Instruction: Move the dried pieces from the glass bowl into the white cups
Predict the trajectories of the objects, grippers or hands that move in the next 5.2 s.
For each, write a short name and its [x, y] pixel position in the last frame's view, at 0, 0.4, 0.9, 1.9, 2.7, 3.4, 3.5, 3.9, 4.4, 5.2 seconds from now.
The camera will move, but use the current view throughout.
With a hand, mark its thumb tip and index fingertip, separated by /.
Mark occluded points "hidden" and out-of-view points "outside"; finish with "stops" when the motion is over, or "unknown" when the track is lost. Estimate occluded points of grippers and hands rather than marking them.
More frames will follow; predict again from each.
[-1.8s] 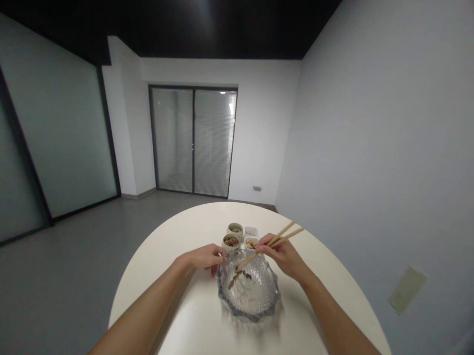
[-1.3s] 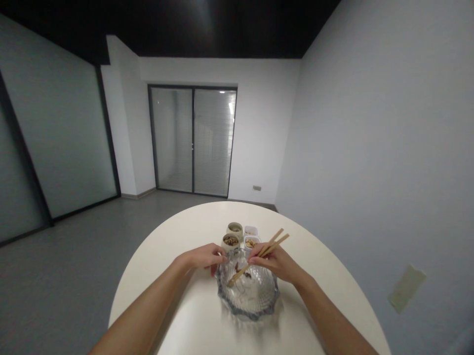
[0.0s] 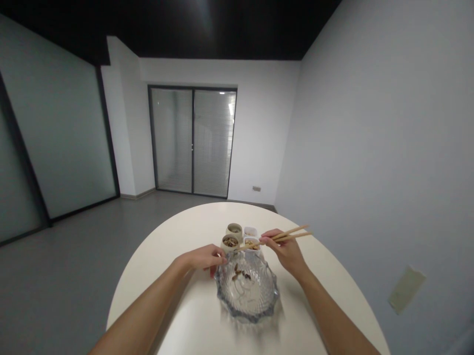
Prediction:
wooden chopsticks: [274, 239] [265, 249] [265, 252] [270, 240] [267, 249] [269, 247] [275, 242] [272, 230] [267, 234] [274, 248]
brown dried piece: [239, 273] [239, 273] [239, 273] [235, 239] hidden hidden hidden hidden hidden hidden
dark dried piece: [244, 274] [244, 274] [244, 274] [244, 274] [243, 274] [242, 266] [245, 254] [241, 226] hidden hidden
right hand: [262, 237]/[261, 238] [256, 249]/[255, 247] [254, 253]/[254, 252] [258, 237]/[256, 237] [256, 250]/[258, 251] [258, 249]/[257, 248] [261, 242]/[261, 242] [260, 225]/[260, 226] [257, 230]/[256, 231] [264, 247]/[265, 250]

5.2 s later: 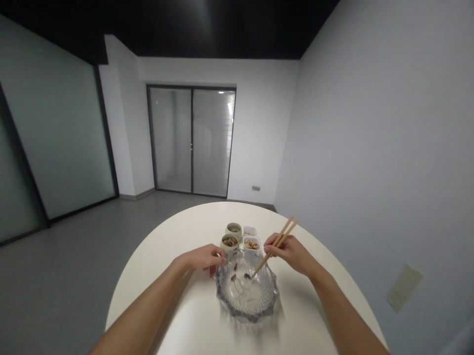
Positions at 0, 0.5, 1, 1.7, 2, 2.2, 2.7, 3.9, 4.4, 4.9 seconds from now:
wooden chopsticks: [273, 248] [270, 246] [266, 250] [276, 236] [269, 226] [264, 225] [267, 230] [270, 238] [261, 246] [260, 247]
dark dried piece: [247, 276] [241, 267] [241, 267] [244, 242] [239, 228] hidden hidden hidden hidden hidden
right hand: [264, 247]/[265, 250] [259, 246]/[259, 247] [254, 252]/[252, 251] [263, 235]/[263, 234] [258, 223]/[257, 222] [254, 224]/[252, 223] [256, 227]/[255, 228] [260, 238]/[260, 238] [252, 247]/[252, 248] [248, 249]/[249, 250]

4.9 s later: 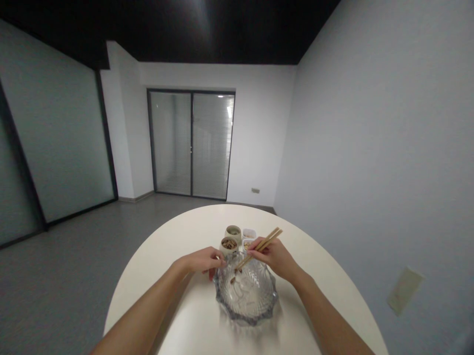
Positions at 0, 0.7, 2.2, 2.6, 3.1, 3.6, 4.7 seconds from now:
wooden chopsticks: [258, 249] [264, 242] [258, 254] [258, 252] [269, 241] [260, 241] [263, 248]
brown dried piece: [236, 270] [233, 242] hidden hidden hidden hidden hidden
brown dried piece: [233, 281] [233, 281] [233, 281] [234, 278] [234, 249] hidden hidden
right hand: [247, 252]/[248, 252] [253, 241]/[253, 241] [248, 253]/[250, 253] [248, 254]/[250, 255] [256, 240]/[257, 240] [247, 239]/[246, 239] [253, 249]/[254, 251]

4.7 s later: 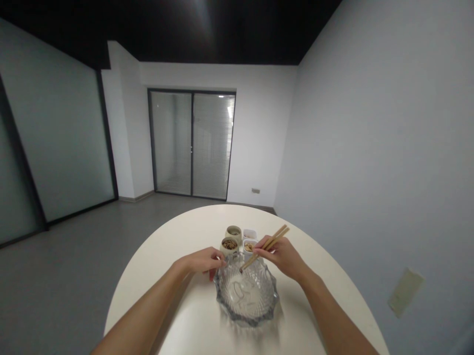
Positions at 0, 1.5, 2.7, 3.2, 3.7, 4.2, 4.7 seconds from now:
wooden chopsticks: [264, 248] [271, 236] [266, 252] [258, 287] [255, 298] [253, 292] [253, 292]
dark dried piece: [241, 270] [242, 239] hidden hidden hidden hidden hidden
left hand: [227, 266]/[222, 270] [225, 264]/[222, 267] [224, 259]/[220, 268] [211, 246]/[211, 251] [213, 250]/[218, 244] [215, 252]/[219, 244] [216, 253]/[219, 245]
right hand: [254, 250]/[254, 252] [258, 237]/[256, 237] [254, 250]/[247, 249] [245, 304]/[239, 272] outside/[242, 274] [275, 264]/[268, 257] [263, 259]/[263, 251]

